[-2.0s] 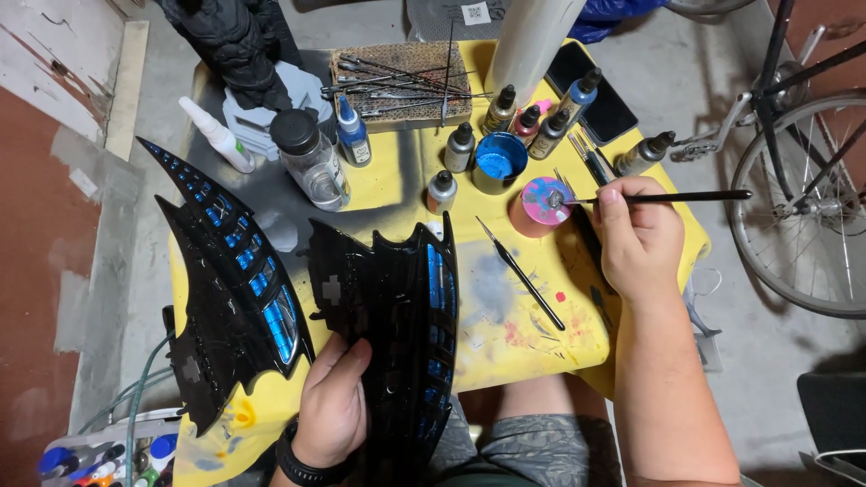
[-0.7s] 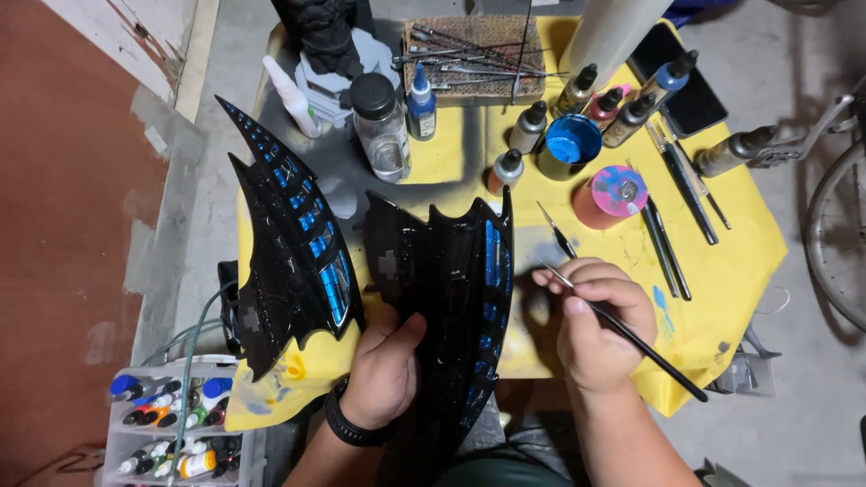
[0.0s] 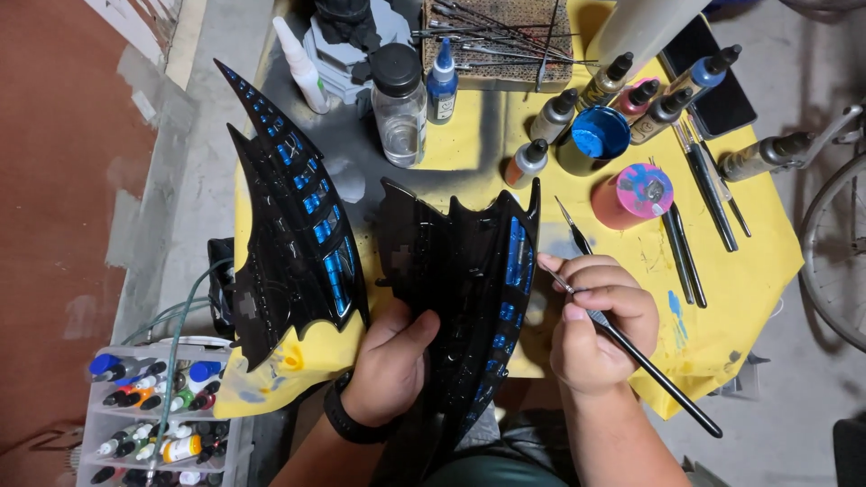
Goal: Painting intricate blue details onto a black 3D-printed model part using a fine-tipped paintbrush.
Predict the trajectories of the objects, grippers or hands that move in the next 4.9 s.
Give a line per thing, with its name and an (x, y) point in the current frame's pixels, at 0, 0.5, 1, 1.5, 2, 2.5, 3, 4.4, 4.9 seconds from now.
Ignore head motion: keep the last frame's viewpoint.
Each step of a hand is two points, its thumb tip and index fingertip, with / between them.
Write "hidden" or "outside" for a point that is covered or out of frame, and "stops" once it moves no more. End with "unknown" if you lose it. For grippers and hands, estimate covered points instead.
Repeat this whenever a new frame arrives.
right hand: (576, 301)/(584, 304) (565, 296)/(571, 299) (564, 295)/(567, 296) (562, 294)/(567, 297) (564, 293)/(566, 296) (561, 293)/(566, 299) (563, 297)/(568, 304) stops

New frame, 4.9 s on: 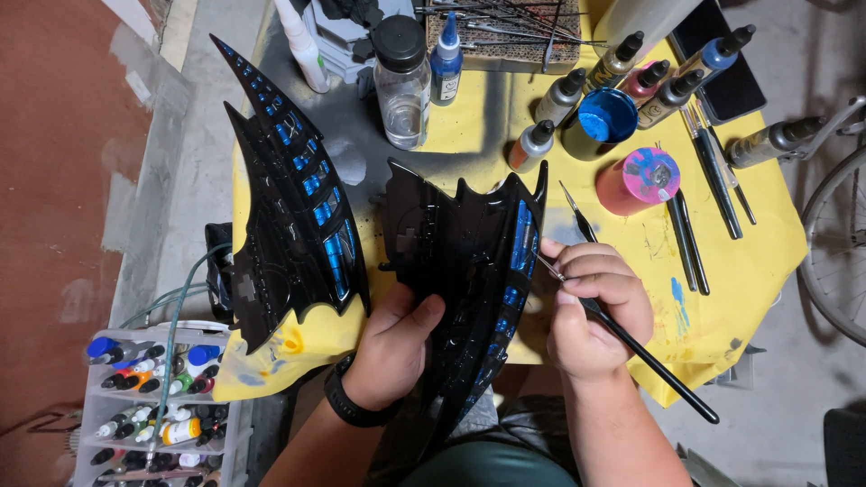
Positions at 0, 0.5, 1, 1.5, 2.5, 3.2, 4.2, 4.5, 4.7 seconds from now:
long black fine-tipped paintbrush: (626, 338) (626, 339) (626, 341) (623, 342) (621, 342) (623, 344) (631, 362) (624, 359) (624, 359)
right hand: (568, 284)/(573, 294) (567, 287)/(572, 294) (565, 290)/(569, 295) (561, 292)/(568, 298) (559, 294)/(565, 300) (558, 297)/(564, 301) (553, 307)/(562, 311) (546, 305)/(558, 307) (546, 305)/(558, 307)

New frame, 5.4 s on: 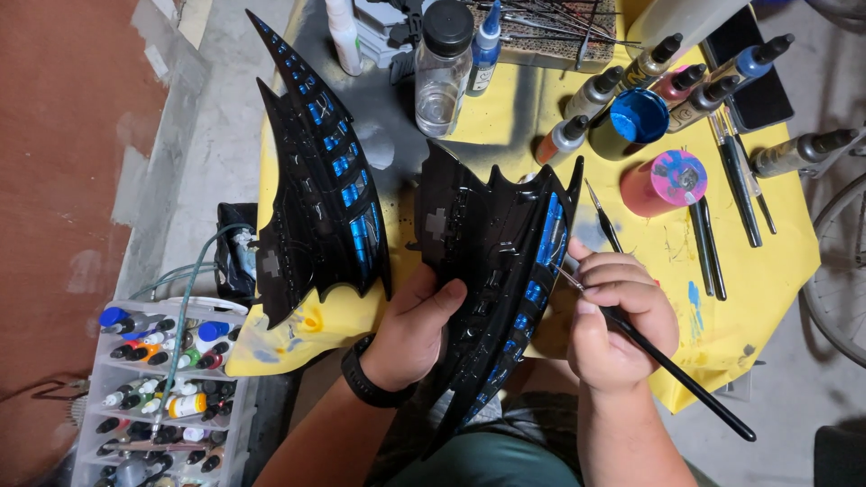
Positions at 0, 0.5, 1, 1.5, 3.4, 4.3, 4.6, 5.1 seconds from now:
left hand: (453, 283)/(475, 262) (455, 284)/(475, 257) (455, 283)/(477, 259) (454, 283)/(475, 261) (459, 284)/(482, 283) (462, 284)/(485, 275) stops

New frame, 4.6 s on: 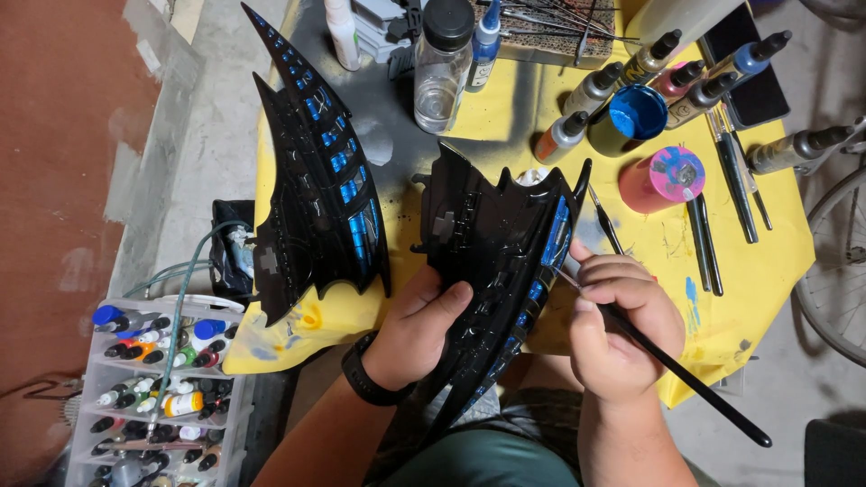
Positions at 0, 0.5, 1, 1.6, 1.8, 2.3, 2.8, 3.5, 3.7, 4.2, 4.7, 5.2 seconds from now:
black wing-shaped model part with blue details: (502, 266) (502, 267) (496, 264) (479, 293) (479, 291) (485, 295) (473, 289) (473, 291) (477, 299) (482, 308) (486, 305) (480, 303)
long black fine-tipped paintbrush: (662, 356) (663, 356) (683, 345) (702, 356) (691, 353) (667, 348) (826, 212) (846, 251) (824, 308) (776, 348) (737, 379) (676, 415)
left hand: (459, 282)/(483, 271) (459, 283)/(483, 269) (459, 279)/(473, 249) (443, 276)/(465, 230) (444, 273)/(471, 234) (442, 265)/(461, 246) (433, 267)/(461, 245) (437, 274)/(466, 244) (436, 285)/(463, 236) (441, 293)/(468, 243) (443, 297)/(461, 249) (434, 313)/(440, 287)
right hand: (578, 293)/(588, 300) (582, 290)/(589, 299) (602, 286)/(608, 294) (627, 306)/(639, 303) (618, 301)/(626, 302) (589, 290)/(596, 293) (768, 192)/(761, 191) (776, 212)/(779, 209) (762, 262)/(768, 260) (704, 313)/(710, 299) (666, 331)/(669, 318) (616, 353)/(616, 344)

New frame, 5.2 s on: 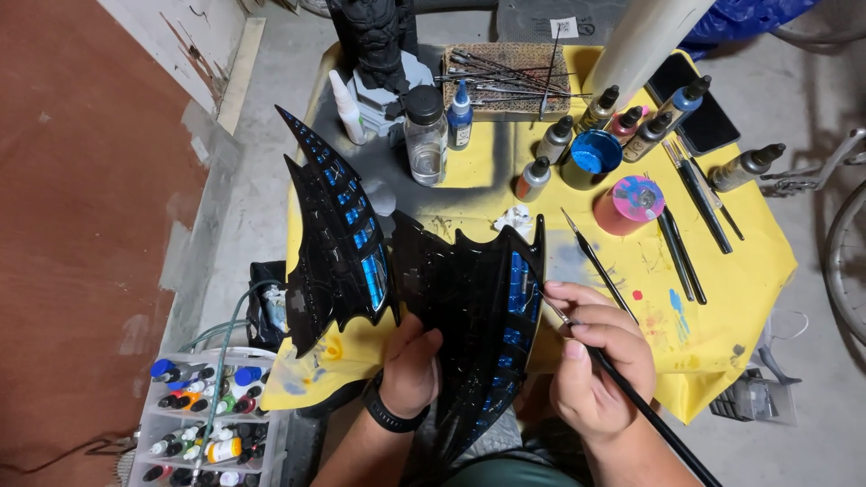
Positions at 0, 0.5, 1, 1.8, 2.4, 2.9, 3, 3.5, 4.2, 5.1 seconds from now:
black wing-shaped model part with blue details: (475, 322) (474, 324) (474, 325) (476, 325) (473, 317) (466, 314) (464, 313) (465, 312) (471, 311) (472, 305)
long black fine-tipped paintbrush: (628, 390) (626, 392) (624, 394) (625, 394) (646, 345) (645, 340) (645, 338) (641, 329) (632, 350) (619, 386)
left hand: (436, 334)/(439, 311) (438, 337)/(452, 312) (441, 340)/(455, 315) (440, 341)/(452, 323) (432, 314)/(449, 272) (425, 309)/(438, 263) (425, 309)/(439, 263) (423, 306)/(435, 262) (428, 305)/(431, 270) (437, 300)/(423, 277)
right hand: (574, 343)/(574, 335) (569, 342)/(570, 333) (568, 342)/(570, 332) (572, 343)/(574, 334) (586, 306)/(585, 301) (581, 298)/(580, 296) (583, 299)/(580, 295) (581, 292)/(579, 292) (567, 315)/(569, 314) (556, 352)/(557, 349)

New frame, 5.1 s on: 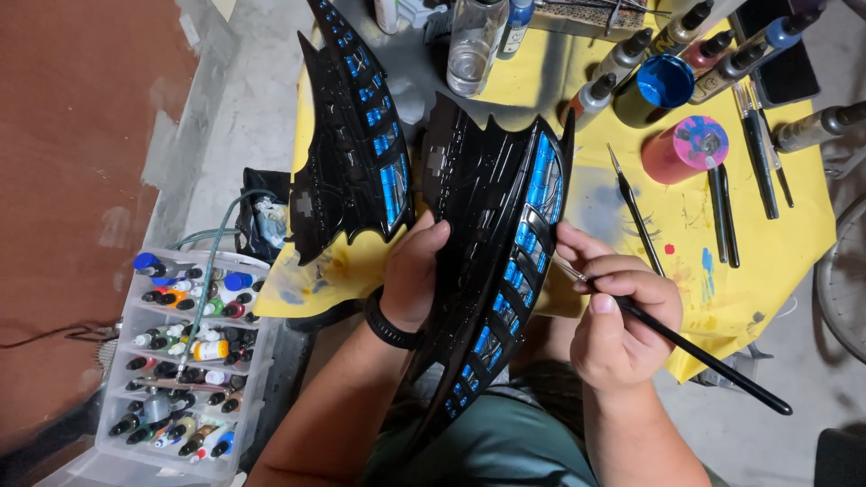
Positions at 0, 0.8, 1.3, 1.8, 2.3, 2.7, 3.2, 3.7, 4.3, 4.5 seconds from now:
black wing-shaped model part with blue details: (494, 237) (495, 232) (499, 227) (501, 226) (500, 223) (498, 220) (493, 216) stops
long black fine-tipped paintbrush: (670, 334) (657, 354) (668, 343) (653, 363) (648, 378) (642, 382) (610, 383) (597, 381) stops
left hand: (458, 226)/(443, 201) (448, 219)/(432, 197) (467, 206)/(450, 181) (451, 214)/(465, 229) (451, 222)/(470, 189) (453, 227)/(469, 219) (452, 230)/(462, 197) stops
right hand: (601, 292)/(602, 289) (586, 317)/(588, 311) (600, 309)/(600, 305) (589, 327)/(589, 320) (585, 343)/(586, 337) (579, 343)/(579, 341) (561, 346)/(567, 336) (550, 343)/(555, 333) stops

